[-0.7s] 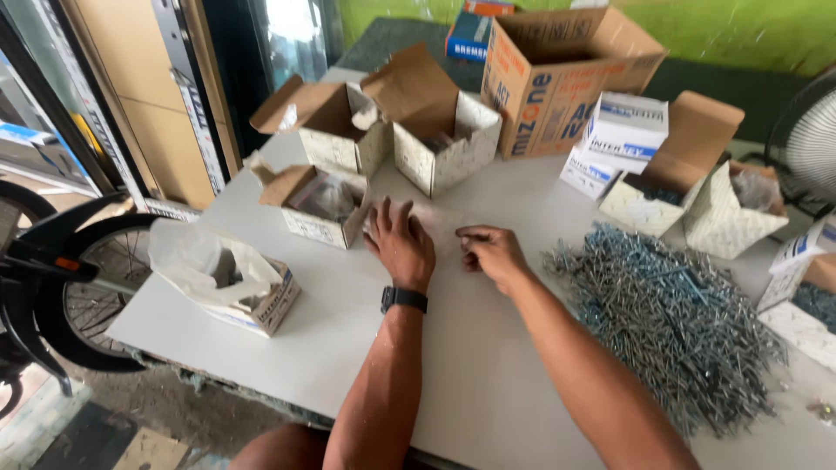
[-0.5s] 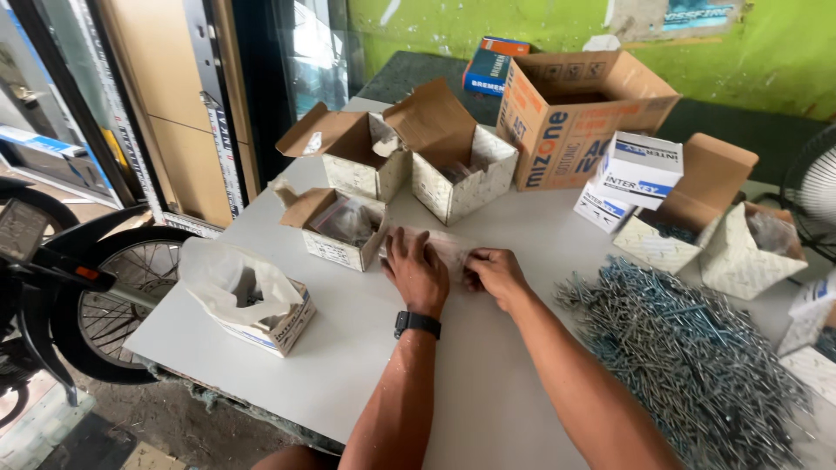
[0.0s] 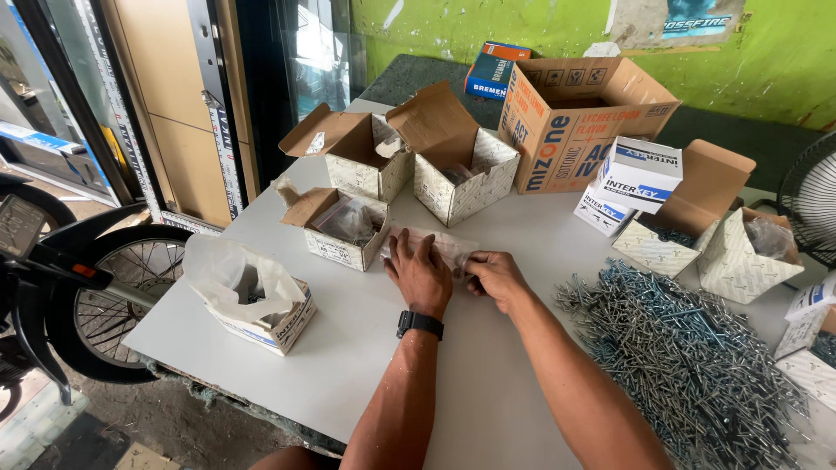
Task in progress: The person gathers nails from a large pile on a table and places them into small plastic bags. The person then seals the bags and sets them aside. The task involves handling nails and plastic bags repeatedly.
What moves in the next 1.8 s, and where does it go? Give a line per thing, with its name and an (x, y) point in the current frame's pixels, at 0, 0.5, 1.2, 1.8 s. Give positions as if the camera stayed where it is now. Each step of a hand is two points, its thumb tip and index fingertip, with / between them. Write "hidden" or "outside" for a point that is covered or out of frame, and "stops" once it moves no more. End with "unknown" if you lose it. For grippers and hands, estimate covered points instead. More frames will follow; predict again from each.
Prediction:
small clear plastic bag: (452, 253) (519, 268) (547, 324) (541, 330)
left hand: (433, 250)/(433, 240) (450, 243)/(436, 234) (559, 307)/(560, 311) (550, 309)/(542, 320)
right hand: (458, 264)/(457, 265) (527, 271)/(530, 271) (569, 325)/(572, 317) (563, 336)/(569, 346)

